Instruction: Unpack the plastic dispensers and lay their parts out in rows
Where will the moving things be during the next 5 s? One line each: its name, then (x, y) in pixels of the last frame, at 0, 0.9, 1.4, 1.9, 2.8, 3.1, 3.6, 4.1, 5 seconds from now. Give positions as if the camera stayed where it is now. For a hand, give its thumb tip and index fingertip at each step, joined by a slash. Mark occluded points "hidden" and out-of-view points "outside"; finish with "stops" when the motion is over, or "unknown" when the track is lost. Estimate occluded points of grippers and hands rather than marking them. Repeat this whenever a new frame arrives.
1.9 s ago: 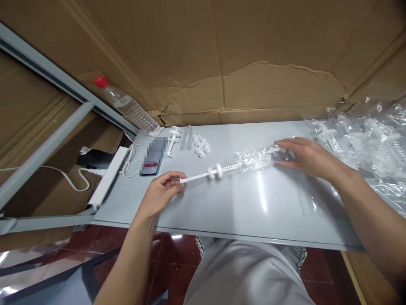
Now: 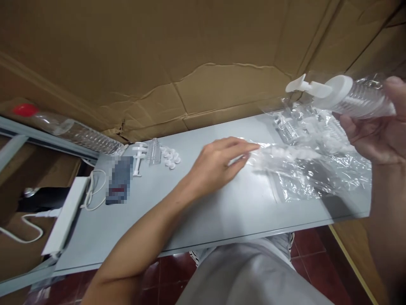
white plunger with screw cap: (320, 90) (194, 160) (196, 163) (173, 160) (186, 146) (184, 145) (181, 148) (179, 153) (179, 153)
clear dispenser barrel: (368, 98) (217, 152) (219, 152) (232, 134) (229, 143) (227, 149) (228, 155) (224, 177) (218, 174)
white pointed nozzle: hidden hidden (230, 140) (251, 127) (246, 131) (241, 132) (237, 130) (208, 175) (207, 174)
clear plastic bag: (282, 159) (227, 176) stops
left hand: (246, 156)/(260, 151) (208, 170)/(200, 150) (211, 166)/(204, 154) (180, 164)/(170, 150) (189, 154)/(186, 148) (191, 153)/(182, 146) (189, 155)/(177, 144) (206, 174)/(210, 173) (204, 170)/(197, 189)
right hand: (371, 83)/(362, 87) (218, 136)/(224, 144) (215, 140)/(221, 145) (232, 121)/(241, 126) (228, 130)/(236, 132) (226, 134)/(238, 140) (224, 135)/(232, 143) (213, 185)/(216, 181) (217, 170)/(219, 173)

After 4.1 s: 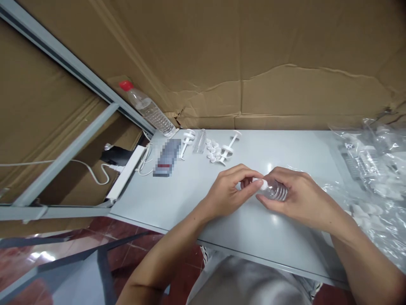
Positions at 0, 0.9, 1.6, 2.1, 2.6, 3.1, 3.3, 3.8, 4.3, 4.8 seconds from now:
white plunger with screw cap: (229, 147) (229, 147) (229, 147) (229, 147) (229, 147) (228, 153) (230, 151) (220, 150) (223, 159) (223, 150)
clear dispenser barrel: (275, 191) (263, 184) (265, 179) (269, 166) (285, 142) (272, 143) (253, 148) (242, 153) (240, 152) (240, 148)
white pointed nozzle: (261, 184) (256, 182) (257, 176) (263, 163) (256, 152) (251, 144) stops
left hand: (262, 183)/(263, 183) (255, 176)/(241, 192) (255, 172)/(250, 179) (261, 156)/(253, 169) (255, 141)/(254, 142) (238, 142)/(238, 140) (238, 136)/(236, 136) (229, 137)/(228, 131) (225, 149)/(228, 148) (225, 141)/(227, 137)
right hand: (261, 195)/(265, 193) (266, 181)/(266, 184) (269, 173)/(267, 177) (279, 161)/(274, 166) (276, 146)/(281, 153) (261, 129)/(263, 137) (247, 138)/(256, 143) (233, 143)/(245, 149) (236, 158)/(247, 142) (247, 144)/(253, 138)

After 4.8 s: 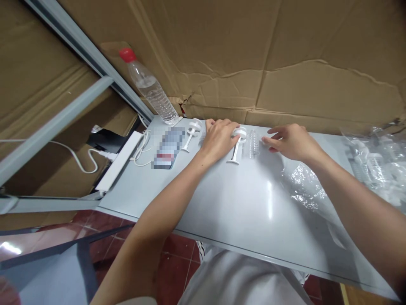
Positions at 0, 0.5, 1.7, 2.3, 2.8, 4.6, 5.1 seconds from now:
white plunger with screw cap: (237, 145) hidden (246, 147) stops
white pointed nozzle: (265, 144) (257, 133) stops
clear plastic bag: (306, 186) (306, 186) (317, 199) (319, 198) (317, 181) hidden (401, 239)
left hand: (238, 136)/(240, 131) (248, 155)/(256, 145) (298, 206)/(304, 209) (298, 206)/(298, 189) (299, 191)/(293, 180) (279, 187)/(284, 176) (273, 180)/(277, 176)
right hand: (262, 141)/(266, 136) (263, 138)/(256, 134) (376, 237)/(369, 221) (378, 204)/(377, 194) (389, 169)/(393, 158) unknown

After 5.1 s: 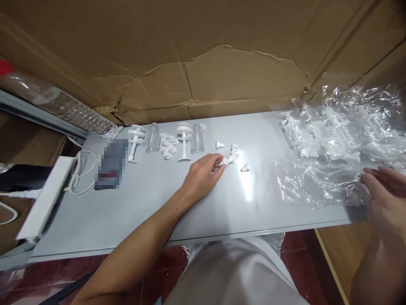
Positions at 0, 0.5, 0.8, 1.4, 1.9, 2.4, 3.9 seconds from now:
small white piping tip: (223, 162) (213, 134) (211, 123) (211, 128) (211, 132) stops
small white piping tip: (231, 159) (231, 159) (231, 159) (231, 159) (229, 155) (227, 151) hidden
left hand: (222, 166)/(224, 161) (211, 138)/(212, 136) (211, 124)/(212, 124) (222, 140)/(220, 136) (234, 153)/(230, 155) (229, 155)/(228, 154) (214, 165)/(219, 163)
right hand: (355, 170)/(372, 164) (300, 203)/(308, 186) (305, 192)/(308, 171) (266, 159)/(261, 148) (239, 148)/(235, 148) (233, 150)/(232, 150) (233, 155)/(227, 158)

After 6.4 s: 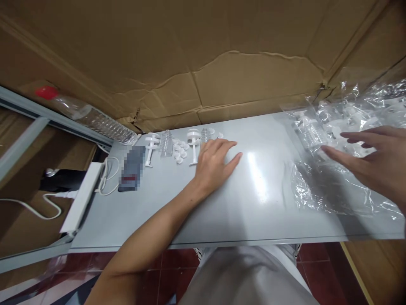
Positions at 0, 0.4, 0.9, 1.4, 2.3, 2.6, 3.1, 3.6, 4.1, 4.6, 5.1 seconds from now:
clear plastic bag with white tips: (311, 134) (309, 135) (289, 136) (273, 163) (256, 193) (246, 187) (235, 184) (229, 188) (236, 191) (232, 191) (232, 183)
clear dispenser with white plunger: (308, 132) (306, 131) (287, 133) (275, 162) (246, 199) (235, 195) (227, 188) (223, 193) (224, 197) (204, 204) (148, 217)
white pointed nozzle: hidden hidden hidden hidden (285, 207) hidden hidden hidden hidden hidden (191, 195)
left hand: (240, 152)/(239, 146) (305, 134)/(297, 137) (272, 134)/(271, 136) (257, 164)/(247, 166) (208, 201)/(212, 198) (204, 204)/(206, 204) (187, 204)/(184, 202) (204, 202)/(210, 190) (215, 204)/(219, 192) (190, 211)/(189, 208) (132, 222)/(138, 209)
right hand: (324, 150)/(339, 139) (314, 155)/(317, 142) (332, 157)/(333, 146) (287, 174)/(284, 158) (266, 184)/(256, 171) (249, 190)/(252, 157) (233, 199)/(228, 174) (230, 202)/(224, 170) (230, 210)/(225, 169) (230, 209)/(227, 175) (230, 213)/(229, 173)

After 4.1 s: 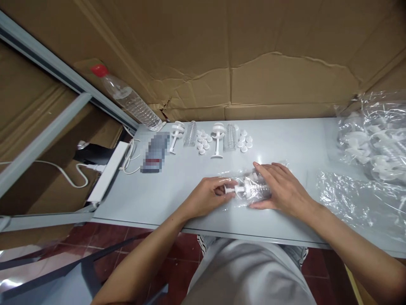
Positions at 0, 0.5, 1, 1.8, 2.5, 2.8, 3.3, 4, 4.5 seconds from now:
clear plastic bag with white tips: (255, 188) (249, 187) (249, 180) (263, 188) stops
clear dispenser with white plunger: (252, 189) (231, 193) (177, 196) (258, 170) (249, 161) (249, 157) (247, 158) (242, 156) (224, 142)
white pointed nozzle: hidden hidden (212, 185) (286, 163) (281, 155) (280, 151) (276, 153) (272, 149) (257, 124)
left hand: (237, 196)/(240, 186) (214, 198)/(212, 196) (161, 200)/(164, 190) (255, 182)/(253, 165) (242, 162)/(242, 159) (240, 164)/(239, 153) (240, 162)/(238, 157) (232, 158)/(232, 158) (214, 143)/(217, 144)
right hand: (251, 204)/(254, 163) (251, 203)/(252, 170) (250, 207)/(253, 169) (283, 144)/(297, 176) (277, 162)/(273, 153) (278, 154)/(278, 165) (273, 156)/(268, 160) (269, 153)/(266, 150) (259, 128)/(255, 128)

